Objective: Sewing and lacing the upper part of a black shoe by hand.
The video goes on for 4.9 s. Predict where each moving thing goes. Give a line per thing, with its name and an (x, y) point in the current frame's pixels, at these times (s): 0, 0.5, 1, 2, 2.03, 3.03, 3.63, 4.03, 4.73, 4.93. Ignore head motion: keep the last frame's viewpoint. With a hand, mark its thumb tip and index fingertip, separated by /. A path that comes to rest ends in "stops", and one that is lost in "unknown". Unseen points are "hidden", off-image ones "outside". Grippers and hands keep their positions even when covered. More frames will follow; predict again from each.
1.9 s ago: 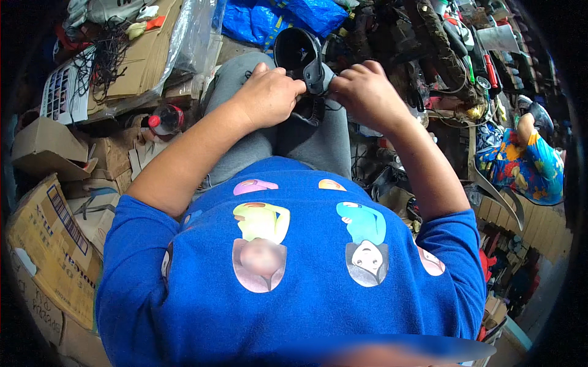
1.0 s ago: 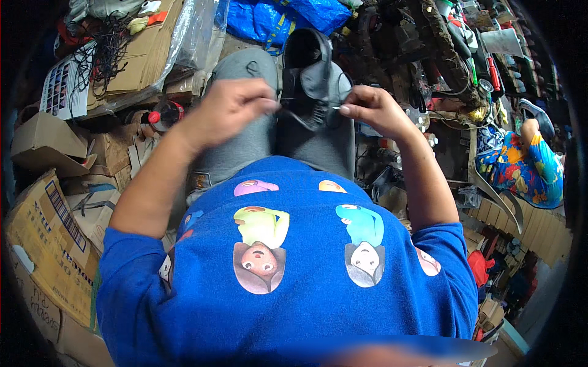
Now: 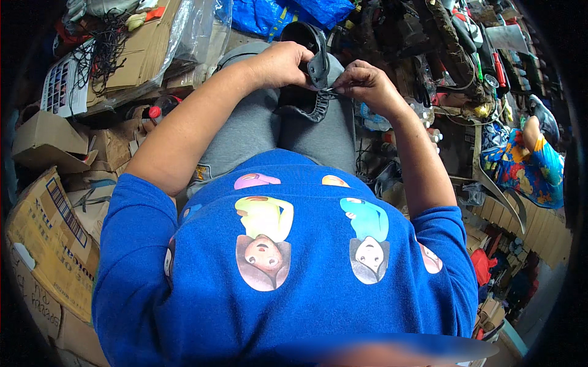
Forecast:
black leather shoe: (309, 72) (310, 69) (310, 66) (303, 73) (303, 73) (316, 76) (314, 75) (308, 72) (318, 77) (329, 76)
black thread with needles: (331, 89) (328, 92) (321, 84) (336, 101) (335, 97) (334, 109) (337, 99) (330, 98) (346, 103) (354, 105)
left hand: (311, 88)/(315, 74) (307, 92)/(311, 90) (301, 83)/(311, 77) (241, 8)/(237, 37) (244, 7)/(235, 38) (317, 97)/(316, 85) (315, 93)/(313, 84) (292, 91)/(303, 78) (332, 91)/(340, 85) (336, 91)/(345, 87)
right hand: (343, 92)/(339, 86) (344, 102)/(333, 96) (333, 94)/(332, 95) (363, 109)/(365, 112) (355, 111)/(363, 118) (340, 108)/(350, 110) (350, 117)/(348, 111) (346, 110)/(335, 97) (355, 105)/(352, 100) (360, 106)/(358, 103)

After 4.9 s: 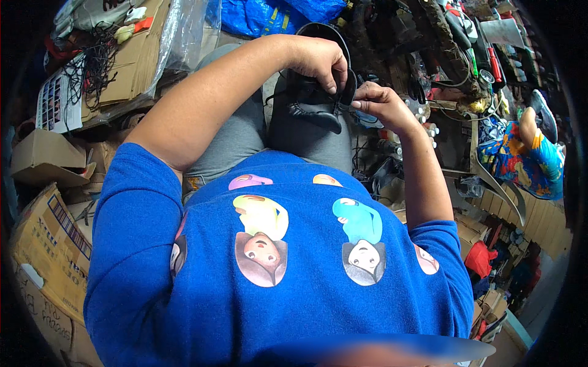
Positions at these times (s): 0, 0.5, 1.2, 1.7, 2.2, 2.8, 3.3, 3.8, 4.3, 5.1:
black leather shoe: (320, 81) (324, 78) (323, 77) (300, 73) (296, 80) stops
black thread with needles: (347, 106) (350, 105) (342, 104) (275, 70) (281, 94) (298, 86) (300, 86) (310, 90) stops
left hand: (328, 93)/(337, 88) (329, 94)/(336, 91) (329, 93)/(335, 90) (102, 12)/outside (252, 101)/(259, 94) (281, 86)/(292, 82) (282, 88)/(293, 83) (287, 85)/(293, 81) (284, 102)/(290, 95) (279, 99)/(285, 92)
right hand: (353, 107)/(351, 104) (355, 108)/(349, 103) (347, 106)/(343, 101) (330, 89)/(299, 62) (327, 101)/(334, 79) (333, 93)/(334, 75) (330, 94)/(331, 74) (323, 95)/(322, 89) (325, 102)/(321, 91) (328, 101)/(322, 87)

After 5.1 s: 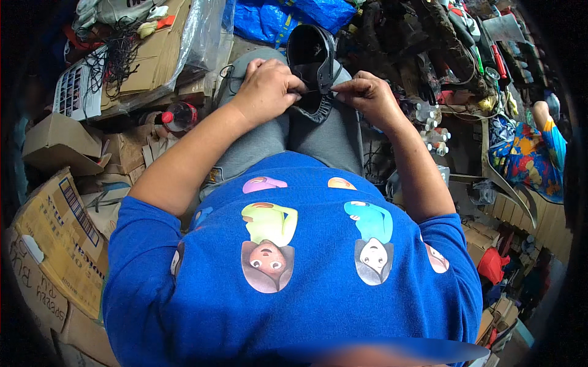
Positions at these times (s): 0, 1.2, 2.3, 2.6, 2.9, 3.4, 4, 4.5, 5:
black thread with needles: (323, 90) (320, 89) (325, 87) (324, 88) (326, 88) (323, 94) (320, 91) (335, 79) (304, 84)
left hand: (294, 97)/(300, 91) (288, 93)/(299, 87) (291, 87)/(304, 84) (292, 86)/(303, 84) (296, 90)/(305, 86) (299, 101)/(302, 98) (300, 100)/(301, 93) (304, 82)/(315, 61) (289, 86)/(292, 80)
right hand: (342, 99)/(335, 87) (342, 100)/(333, 87) (345, 94)/(338, 88) (345, 93)/(340, 88) (344, 93)/(338, 89) (337, 100)/(332, 93) (336, 103)/(330, 90) (344, 96)/(336, 72) (345, 96)/(342, 72)

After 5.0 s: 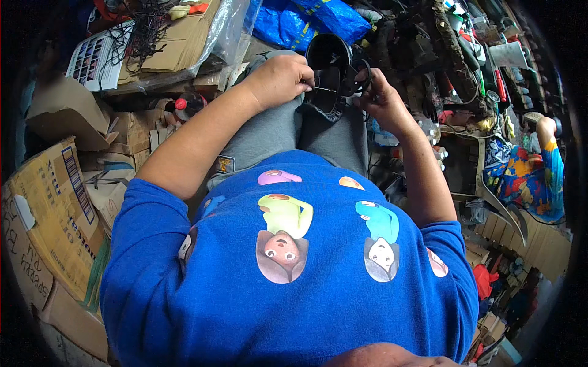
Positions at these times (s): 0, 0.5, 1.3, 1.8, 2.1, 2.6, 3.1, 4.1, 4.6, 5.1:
black thread with needles: (322, 89) (336, 93) (333, 93) (337, 97) (337, 96) (354, 103) (350, 87) (358, 88) (352, 98) (353, 93)
left hand: (307, 89)/(311, 83) (324, 95)/(326, 89) (315, 95)/(318, 87) (328, 96)/(330, 87) (319, 90)/(321, 90) (321, 91)/(321, 90) (319, 92)/(324, 91) (326, 85)/(335, 90) (100, 61)/(101, 54) (331, 79)/(337, 64)
right hand: (357, 104)/(358, 82) (354, 104)/(356, 81) (350, 102)/(348, 92) (343, 98)/(345, 94) (342, 98)/(348, 95) (363, 111)/(363, 110) (368, 85)/(369, 80) (398, 85)/(391, 92) (432, 160)/(434, 155) (360, 97)/(359, 90)

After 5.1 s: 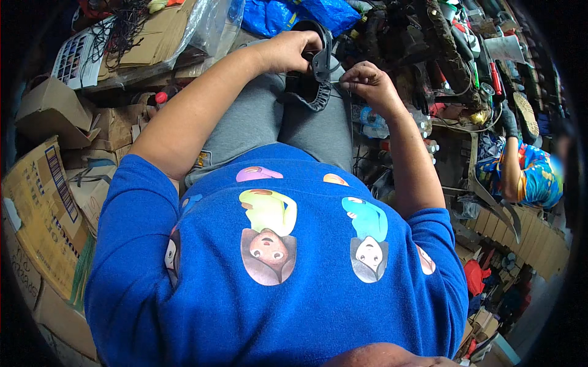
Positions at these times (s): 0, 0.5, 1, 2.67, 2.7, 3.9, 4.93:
black thread with needles: (338, 83) (331, 85) (332, 83) (339, 96) (339, 97) (349, 92) (310, 74)
left hand: (314, 67)/(321, 52) (316, 78)/(322, 74) (317, 75)/(323, 73) outside/(261, 19) outside/(253, 18) (315, 78)/(315, 54) (294, 75)/(314, 63)
right hand: (345, 86)/(344, 79) (337, 92)/(337, 86) (338, 92)/(337, 86) (365, 131)/(366, 137) (358, 134)/(362, 147) (362, 103)/(360, 95) (342, 92)/(332, 60)

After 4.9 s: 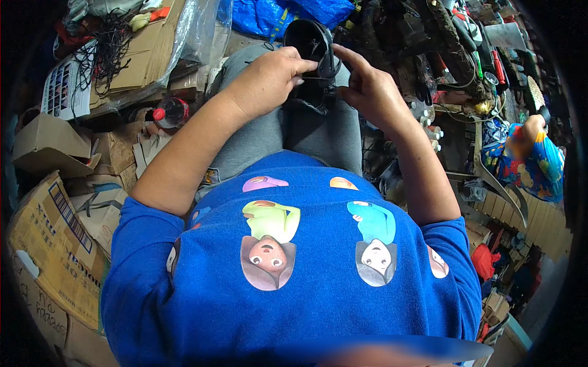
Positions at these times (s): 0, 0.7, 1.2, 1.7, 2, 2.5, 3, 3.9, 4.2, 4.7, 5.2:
black thread with needles: (312, 78) (320, 80) (320, 81) (328, 84) (326, 83) (323, 80) (340, 69) (324, 86) (342, 85) (330, 86) (330, 88)
left hand: (296, 80)/(315, 66) (298, 76)/(307, 72) (298, 76)/(308, 74) (297, 78)/(308, 75) (306, 82)/(311, 74) (293, 77)/(291, 71) (284, 73)/(281, 68) (267, 92)/(261, 90) (204, 77)/(205, 72) (191, 99)/(179, 96) (92, 118)/(83, 137)
right hand: (347, 95)/(334, 61) (347, 93)/(334, 61) (343, 95)/(335, 64) (338, 95)/(337, 82) (332, 94)/(330, 81) (343, 83)/(348, 85) (358, 91)/(354, 72) (349, 80)/(342, 78) (418, 80)/(406, 79) (413, 103)/(413, 101) (429, 115)/(435, 125)

